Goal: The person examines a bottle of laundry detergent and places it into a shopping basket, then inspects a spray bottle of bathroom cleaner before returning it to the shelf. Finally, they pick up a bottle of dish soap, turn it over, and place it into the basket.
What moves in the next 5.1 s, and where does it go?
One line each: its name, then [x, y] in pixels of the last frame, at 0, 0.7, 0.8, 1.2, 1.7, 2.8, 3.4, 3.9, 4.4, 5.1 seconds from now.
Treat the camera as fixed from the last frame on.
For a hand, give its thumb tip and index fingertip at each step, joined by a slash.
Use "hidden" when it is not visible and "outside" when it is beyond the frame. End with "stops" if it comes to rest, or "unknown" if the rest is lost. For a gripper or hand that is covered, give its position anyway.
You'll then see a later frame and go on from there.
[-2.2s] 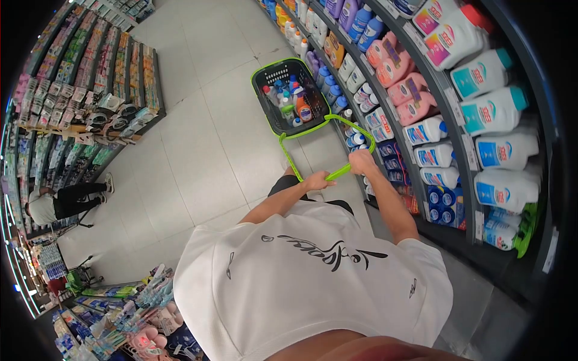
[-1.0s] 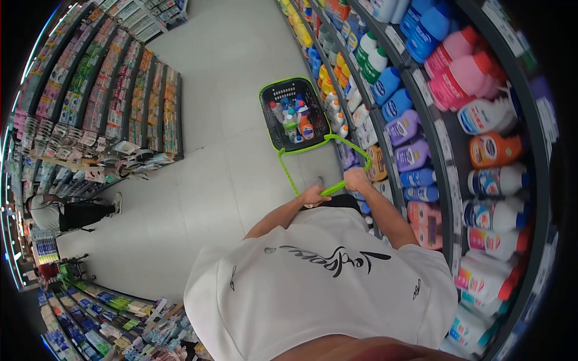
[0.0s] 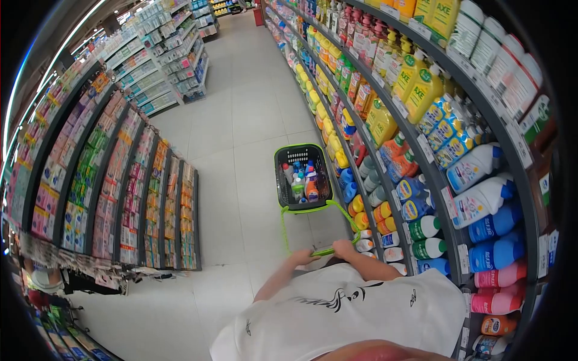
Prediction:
black shopping basket with green handle: [303, 178] [294, 124] [292, 117] [286, 98] [276, 79] [271, 47] [269, 46] [271, 50] [275, 62] [276, 67]
left hand: [320, 258]/[312, 257] [316, 182]/[308, 186] [313, 168]/[306, 174] [299, 136]/[292, 141] [291, 99]/[285, 105] [268, 62]/[264, 66] [280, 50]/[277, 56] [280, 52]/[280, 57] [268, 66]/[268, 70] [239, 67]/[239, 69]
right hand: [337, 252]/[338, 250] [331, 178]/[332, 178] [328, 168]/[329, 168] [320, 136]/[320, 136] [309, 97]/[310, 99] [283, 63]/[283, 64] [292, 46]/[292, 47] [291, 46]/[297, 47] [281, 73]/[283, 76] [278, 80]/[279, 84]

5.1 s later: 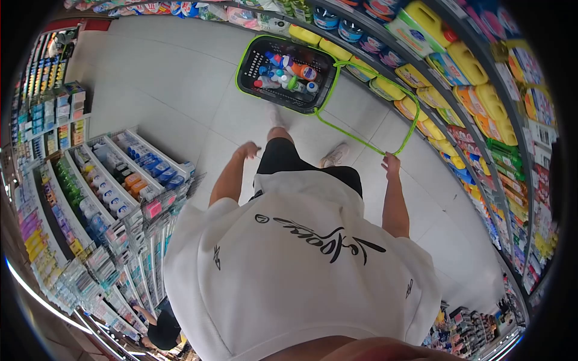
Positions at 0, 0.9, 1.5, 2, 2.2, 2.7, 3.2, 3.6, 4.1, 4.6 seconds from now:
black shopping basket with green handle: [287, 76] [222, 76] stops
blue pump bottle of dish soap: [268, 71] [243, 53] [250, 49] [152, 25] [142, 43] [172, 16] [164, 20] [163, 30] [156, 41] [153, 46]
left hand: [258, 154]/[258, 154] [257, 73]/[254, 71] [260, 69]/[256, 67] [193, 57]/[194, 48] [157, 38]/[159, 26] [166, 24]/[188, 6] [154, 28]/[171, 12] [148, 34]/[168, 20] [143, 43]/[164, 32] [138, 48]/[161, 37]
right hand: [386, 153]/[386, 153] [268, 68]/[271, 67] [290, 93]/[294, 93] [233, 70]/[226, 40] [197, 78]/[194, 41] [173, 29]/[192, 8] [157, 35]/[176, 11] [156, 35]/[177, 17] [160, 43]/[172, 28] [155, 52]/[167, 34]

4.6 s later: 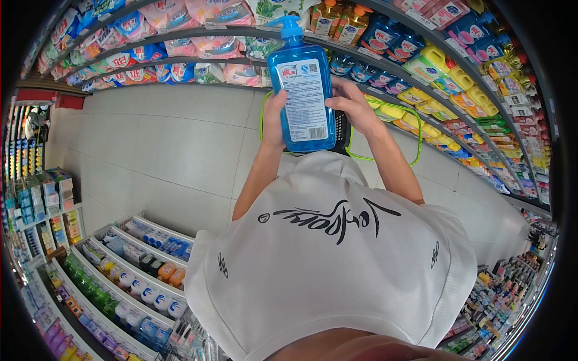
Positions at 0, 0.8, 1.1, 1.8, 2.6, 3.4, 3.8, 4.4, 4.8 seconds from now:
left hand: [280, 91]/[299, 84] [286, 96]/[297, 88] [289, 99]/[297, 90] [291, 104]/[296, 94] [299, 100]/[302, 90] [297, 96]/[299, 87] [292, 95]/[296, 86] [294, 98]/[295, 87] [297, 101]/[293, 86]
right hand: [325, 101]/[313, 82] [318, 104]/[310, 87] [312, 105]/[308, 90] [306, 109]/[309, 86] [312, 105]/[317, 84] [309, 100]/[315, 80] stops

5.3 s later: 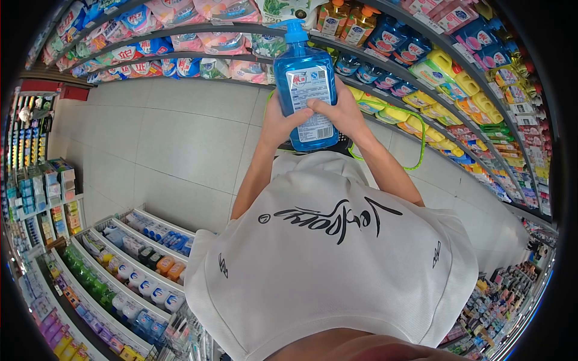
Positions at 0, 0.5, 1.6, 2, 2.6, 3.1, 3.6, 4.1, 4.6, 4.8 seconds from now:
blue pump bottle of dish soap: [307, 95] [307, 97] [381, 91] [404, 106] [428, 106] [432, 115] [385, 68] outside outside outside
right hand: [309, 102]/[316, 81] [312, 105]/[315, 78] [394, 86]/[358, 96] [411, 101]/[376, 116] [422, 134]/[427, 103] [424, 132]/[429, 111] [382, 84]/[391, 69] outside [365, 2]/outside [371, 19]/[377, 11]

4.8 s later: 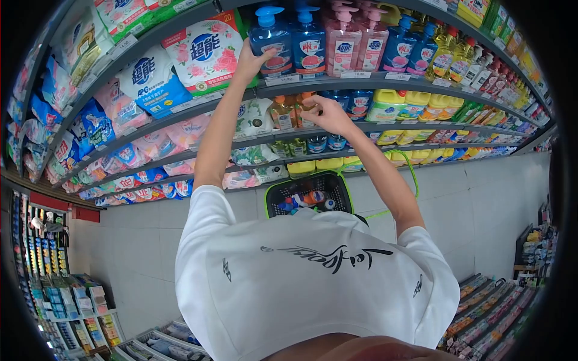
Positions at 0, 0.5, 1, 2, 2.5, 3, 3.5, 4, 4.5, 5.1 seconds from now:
left hand: [276, 52]/[261, 38] [275, 54]/[263, 42] [274, 53]/[257, 43] [283, 60]/[259, 47] [283, 60]/[258, 48] [283, 60]/[259, 45] [284, 64]/[250, 48] [290, 203]/[290, 206] [303, 214]/[298, 220] [383, 213]/[378, 218]
right hand: [304, 116]/[307, 102] [303, 127]/[304, 115] [299, 143]/[300, 133] [291, 74]/[296, 58] [298, 77]/[300, 62] [301, 69]/[306, 63] [308, 87]/[312, 75] [372, 259]/[370, 261] [381, 269]/[380, 270] [416, 260]/[414, 260]

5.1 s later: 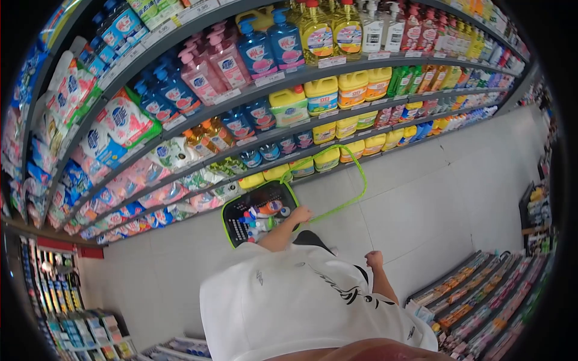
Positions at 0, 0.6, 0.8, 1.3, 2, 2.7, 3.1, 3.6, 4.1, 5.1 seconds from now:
left hand: [311, 213]/[307, 220] [319, 223]/[318, 225] [336, 199]/[337, 203] [327, 208]/[327, 215] [328, 209]/[330, 217] [324, 212]/[327, 219] [323, 215]/[325, 222] [324, 215]/[325, 222] [323, 212]/[325, 218] [326, 217]/[327, 225]
right hand: [367, 256]/[366, 257] [387, 243]/[387, 239] [396, 217]/[394, 216] [384, 182]/[382, 184] [384, 182]/[384, 185] [380, 182]/[380, 185] [380, 183]/[379, 185] [379, 184]/[378, 186] [381, 186]/[381, 188] [382, 187]/[382, 190]

